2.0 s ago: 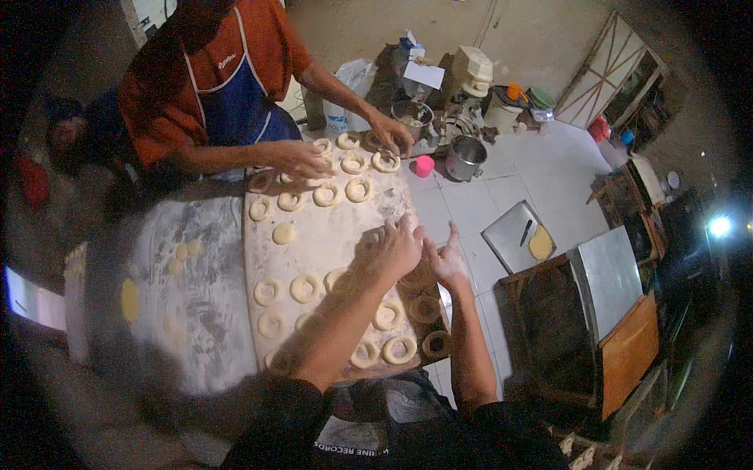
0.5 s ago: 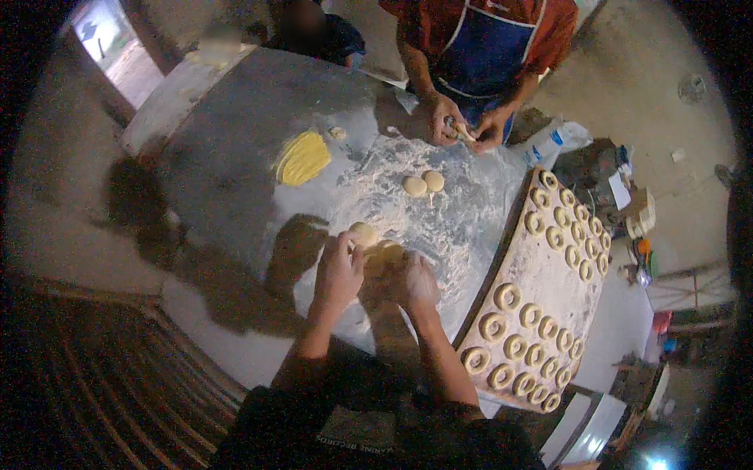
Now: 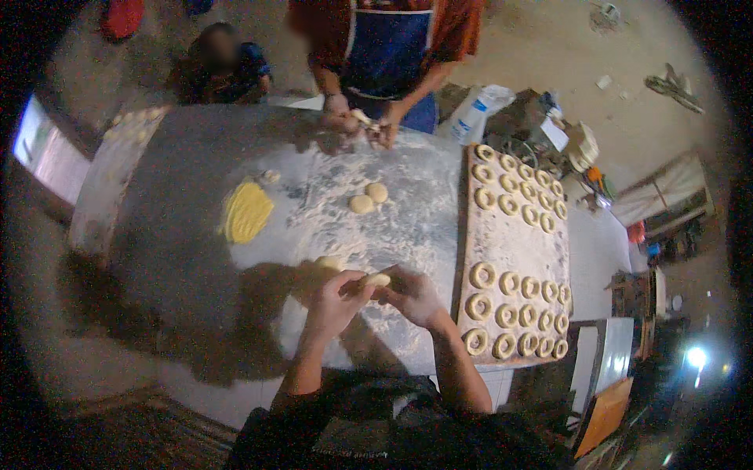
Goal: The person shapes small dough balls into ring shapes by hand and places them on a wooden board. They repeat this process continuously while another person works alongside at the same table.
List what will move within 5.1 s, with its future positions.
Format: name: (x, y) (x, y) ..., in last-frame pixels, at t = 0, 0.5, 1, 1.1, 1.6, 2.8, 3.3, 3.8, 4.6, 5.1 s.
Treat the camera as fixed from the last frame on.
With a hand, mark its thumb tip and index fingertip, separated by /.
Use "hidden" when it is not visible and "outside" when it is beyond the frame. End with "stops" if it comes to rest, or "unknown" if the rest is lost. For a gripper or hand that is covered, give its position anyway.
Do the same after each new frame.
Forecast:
pale dough piece: (376, 281) (396, 285) (484, 269) (493, 269) (527, 270) (512, 248) stops
pale dough piece: hidden hidden (370, 297) (370, 297) (370, 297) (332, 296) (351, 287) (486, 292) (547, 278) (534, 257)
left hand: (373, 291)/(365, 278) (395, 275)/(394, 256) (470, 266)/(476, 269) (489, 266)/(490, 268) (530, 256)/(525, 255) (328, 304)/(321, 296) (349, 281)/(337, 261) (459, 280)/(456, 269) (543, 262)/(538, 263) (519, 229)/(508, 212)
right hand: (381, 292)/(381, 280) (418, 278)/(409, 256) (507, 269)/(496, 261) (512, 269)/(503, 261) (548, 254)/(531, 245) (340, 300)/(338, 285) (368, 282)/(358, 254) (502, 266)/(479, 256) (563, 264)/(553, 252) (557, 242)/(567, 238)

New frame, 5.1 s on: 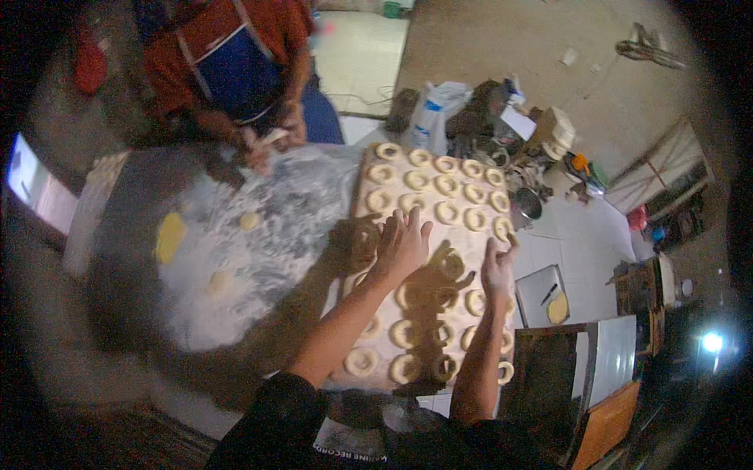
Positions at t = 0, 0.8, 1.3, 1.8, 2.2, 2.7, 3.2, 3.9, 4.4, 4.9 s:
pale dough piece: (249, 220) (223, 240) (223, 264) (374, 299) (481, 270) (517, 291) (493, 275) (502, 271) stops
left hand: (425, 230)/(412, 213) (214, 255)/(217, 250) (226, 263)/(214, 248) (342, 288)/(353, 282) (477, 276)/(473, 278) (513, 268)/(507, 269) (498, 263)/(485, 236) (438, 296)/(431, 277) (316, 365)/(303, 353) (330, 370)/(319, 353)
right hand: (486, 241)/(505, 234) (221, 248)/(222, 228) (231, 267)/(233, 243) (379, 293)/(366, 276) (509, 279)/(491, 271) (546, 272)/(527, 258) (501, 267)/(513, 255) (520, 307)/(532, 293) (509, 353)/(502, 352) (504, 370)/(503, 362)

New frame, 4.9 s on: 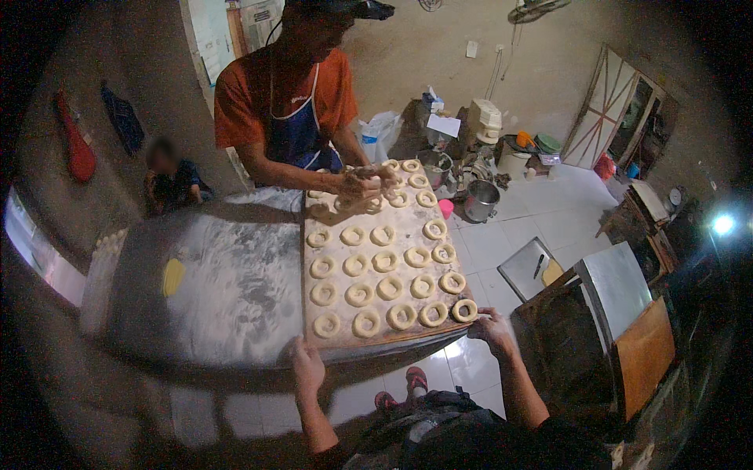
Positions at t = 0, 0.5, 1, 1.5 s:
left hand: (313, 351)/(302, 339) (310, 343)/(305, 338) (294, 315)/(294, 326) (283, 304)/(301, 303)
right hand: (479, 317)/(477, 312) (474, 322)/(474, 313) (481, 303)/(475, 312) (482, 267)/(452, 281)

